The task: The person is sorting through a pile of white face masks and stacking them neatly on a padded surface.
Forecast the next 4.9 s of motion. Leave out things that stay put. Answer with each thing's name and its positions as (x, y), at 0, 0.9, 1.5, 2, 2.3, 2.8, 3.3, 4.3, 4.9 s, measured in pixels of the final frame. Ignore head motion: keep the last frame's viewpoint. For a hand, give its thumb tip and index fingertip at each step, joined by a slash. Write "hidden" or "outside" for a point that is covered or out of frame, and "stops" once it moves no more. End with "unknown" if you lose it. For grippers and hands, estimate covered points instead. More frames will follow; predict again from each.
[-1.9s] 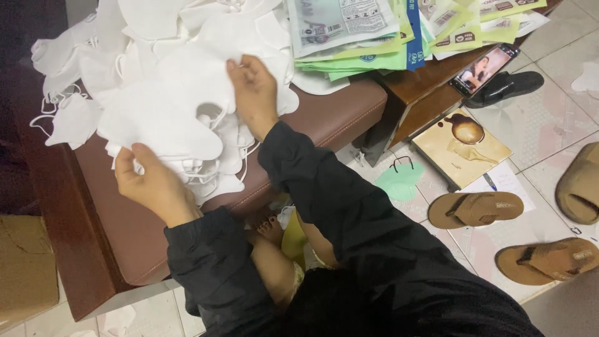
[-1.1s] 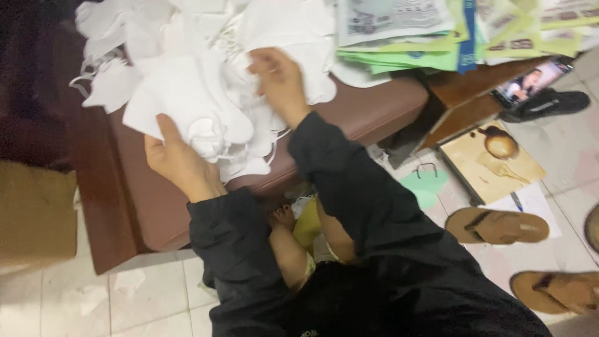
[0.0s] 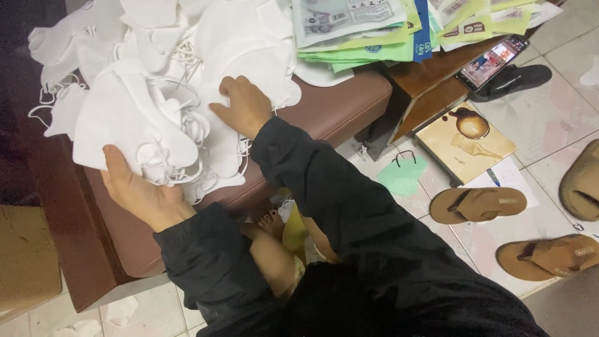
stack of white face masks: (131, 126) (149, 127) (187, 142) (179, 139) (186, 127) (112, 134) (132, 134) (172, 141) (161, 130)
white face mask: (245, 77) (208, 78) (185, 102) (202, 84) (179, 108) hidden hidden hidden hidden
white face mask: hidden hidden hidden hidden hidden (202, 120) (198, 83) (180, 110) (156, 117)
left hand: (111, 147)/(104, 136) (128, 138)/(120, 129) (151, 122)/(166, 137) (134, 129)/(157, 151) (162, 116)/(169, 127) (102, 154)/(96, 150) (120, 151)/(99, 140) (112, 128)/(135, 121) (123, 140)/(141, 140)
right hand: (212, 103)/(225, 97) (242, 47)/(240, 49) (213, 65)/(213, 75) (239, 48)/(239, 50) (205, 84)/(205, 87) (188, 136)/(204, 102) (210, 82)/(211, 61) (204, 87)/(205, 73) (222, 72)/(223, 65)

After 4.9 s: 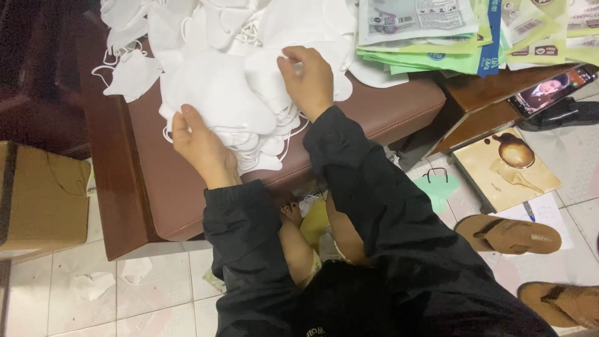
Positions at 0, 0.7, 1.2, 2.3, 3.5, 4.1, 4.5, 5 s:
stack of white face masks: (217, 105) (211, 103) (203, 104) (238, 114) (219, 101) (246, 109) (231, 108) (238, 102)
white face mask: (271, 77) (267, 81) (257, 68) (242, 83) (216, 86) hidden hidden hidden
white face mask: hidden hidden hidden hidden (283, 79) (256, 60) (226, 82) (240, 88)
left hand: (183, 108)/(198, 111) (186, 113)/(178, 99) (182, 116)/(172, 103) (219, 90)/(212, 83) (196, 111)/(190, 98) (255, 96)/(226, 81) (199, 98)/(201, 93) (214, 91)/(220, 98)
right hand: (282, 59)/(283, 52) (279, 82)/(292, 56) (285, 50)/(283, 38) (272, 56)/(271, 57) (296, 80)/(301, 65) (284, 55)/(285, 49) (251, 79)/(258, 72) (261, 66)/(262, 66)

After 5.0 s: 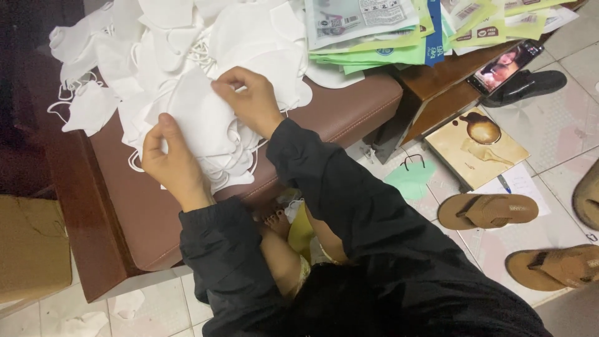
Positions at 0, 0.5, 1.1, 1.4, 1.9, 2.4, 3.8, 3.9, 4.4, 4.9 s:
stack of white face masks: (197, 122) (164, 123) (157, 126) (162, 125) (159, 127) (162, 134) (195, 127) (192, 126) (193, 126) (211, 131)
white face mask: (197, 108) (162, 113) hidden hidden hidden hidden hidden hidden hidden hidden
white face mask: hidden hidden (226, 94) (226, 94) (213, 70) (191, 82) (194, 115) hidden hidden hidden
white face mask: hidden hidden hidden hidden hidden hidden (247, 71) (247, 71) (248, 73) (204, 98)
left hand: (168, 115)/(177, 120) (145, 135)/(92, 137) (131, 141)/(122, 135) (138, 138)/(130, 131) (137, 140)/(129, 133) (114, 140)/(133, 130) (167, 132)/(166, 119) (168, 133)/(164, 120) (165, 133)/(162, 121) (169, 115)/(181, 112)
right hand: (216, 83)/(217, 82) (226, 76)/(225, 80) (236, 97)/(245, 56) (240, 96)/(244, 53) (233, 70)/(238, 70) (227, 77)/(216, 57) (253, 75)/(250, 29) (247, 71)/(253, 29) (252, 60)/(265, 73) (215, 82)/(210, 74)

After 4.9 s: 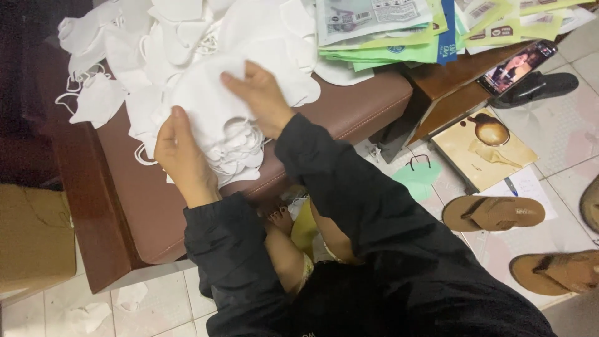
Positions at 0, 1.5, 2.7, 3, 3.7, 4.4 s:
stack of white face masks: (217, 126) (175, 119) (173, 121) (167, 120) (158, 122) (178, 125)
white face mask: (211, 94) (170, 110) hidden hidden hidden hidden
white face mask: hidden (236, 44) (171, 114) hidden hidden hidden
white face mask: hidden hidden (233, 101) (230, 101) (233, 74) (230, 73)
left hand: (176, 109)/(188, 107) (150, 136)/(124, 122) (147, 133)/(129, 122) (143, 139)/(137, 125) (137, 142)/(128, 129) (151, 127)/(147, 120)
right hand: (223, 77)/(218, 69) (262, 44)/(262, 25) (236, 114)/(239, 92) (235, 91)/(237, 89) (257, 59)/(260, 38) (263, 41)/(263, 37)

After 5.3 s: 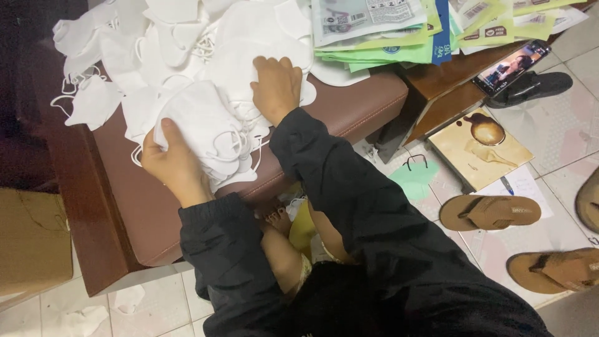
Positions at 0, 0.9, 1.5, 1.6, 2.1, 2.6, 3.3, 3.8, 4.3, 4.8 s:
stack of white face masks: (204, 126) (202, 128) (204, 129) (206, 129) (202, 127) (194, 126) (188, 127) (203, 129) (202, 128) (189, 118)
white face mask: (245, 73) (239, 75) (241, 51) (245, 52) (211, 77) (217, 64) (240, 63) (207, 78) (197, 95) (182, 108)
left hand: (164, 121)/(168, 115) (161, 122)/(167, 117) (166, 120)/(168, 116) (169, 122)/(168, 117) (150, 115)/(167, 102) (145, 124)/(153, 114) (145, 121)/(155, 117) (173, 118)/(166, 106) (135, 117)/(152, 109) (164, 133)/(164, 117)
right hand: (256, 81)/(259, 76) (254, 62)/(258, 57) (272, 35)/(274, 29) (282, 32)/(287, 29) (240, 58)/(244, 56) (252, 51)/(256, 52) (245, 53)/(246, 54) (238, 62)/(246, 68) (226, 71)/(230, 71) (246, 80)/(263, 43)

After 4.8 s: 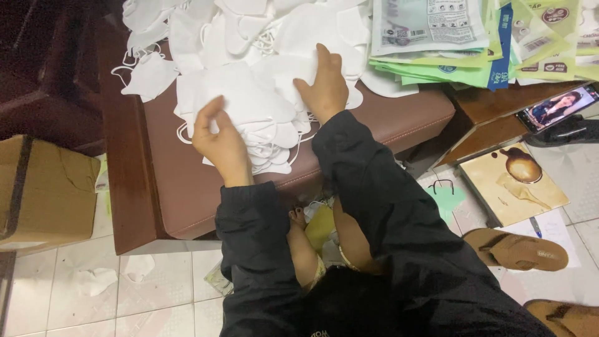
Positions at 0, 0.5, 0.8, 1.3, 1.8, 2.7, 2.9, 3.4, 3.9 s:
stack of white face masks: (243, 105) (241, 108) (255, 114) (246, 107) (244, 108) (252, 108) (251, 107) (250, 110) (230, 100)
white face mask: (288, 75) (282, 45) (257, 93) (243, 93) hidden hidden hidden hidden hidden
white face mask: hidden hidden hidden (300, 76) (296, 63) (249, 94) hidden hidden hidden
white face mask: hidden hidden hidden hidden hidden (296, 75) (295, 77) (278, 50) (228, 85)
left hand: (218, 114)/(222, 100) (217, 111)/(215, 99) (221, 95)/(226, 91) (220, 111)/(211, 95) (217, 113)/(215, 99) (218, 101)/(222, 98) (218, 101)/(224, 98) (216, 102)/(221, 100) (197, 107)/(201, 113)
right hand: (297, 79)/(321, 46) (317, 39)/(314, 39) (273, 76)/(287, 86) (311, 84)/(332, 43) (315, 54)/(321, 48) (304, 81)/(320, 53) (308, 84)/(313, 64) (306, 48)/(319, 61) (289, 68)/(288, 73)

